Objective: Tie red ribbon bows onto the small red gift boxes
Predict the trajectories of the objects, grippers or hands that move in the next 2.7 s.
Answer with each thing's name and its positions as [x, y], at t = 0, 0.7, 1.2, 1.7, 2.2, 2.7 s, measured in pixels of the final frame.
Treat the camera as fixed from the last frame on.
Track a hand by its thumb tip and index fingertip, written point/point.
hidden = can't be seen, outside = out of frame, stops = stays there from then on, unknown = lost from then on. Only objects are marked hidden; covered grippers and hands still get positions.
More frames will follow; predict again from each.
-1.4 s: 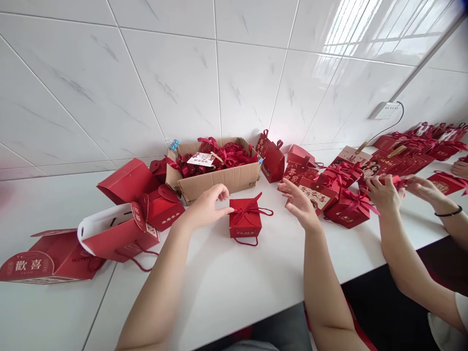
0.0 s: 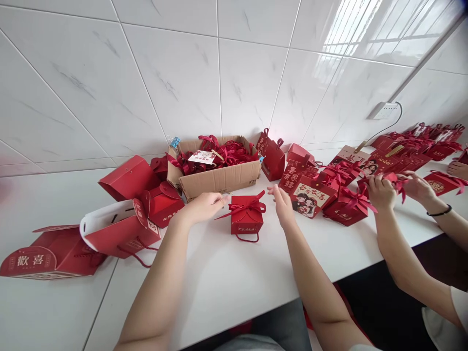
small red gift box with ribbon bow: [246, 215] [245, 214] [243, 220] [242, 226] stops
left hand: [231, 199]/[222, 210] [235, 204]/[224, 212] [237, 205]/[229, 211] [237, 203]/[231, 208] stops
right hand: [272, 186]/[267, 195] [268, 191]/[269, 185] [244, 212]/[245, 212] [245, 217]/[242, 217] [244, 218]/[242, 223] [262, 212]/[271, 222]

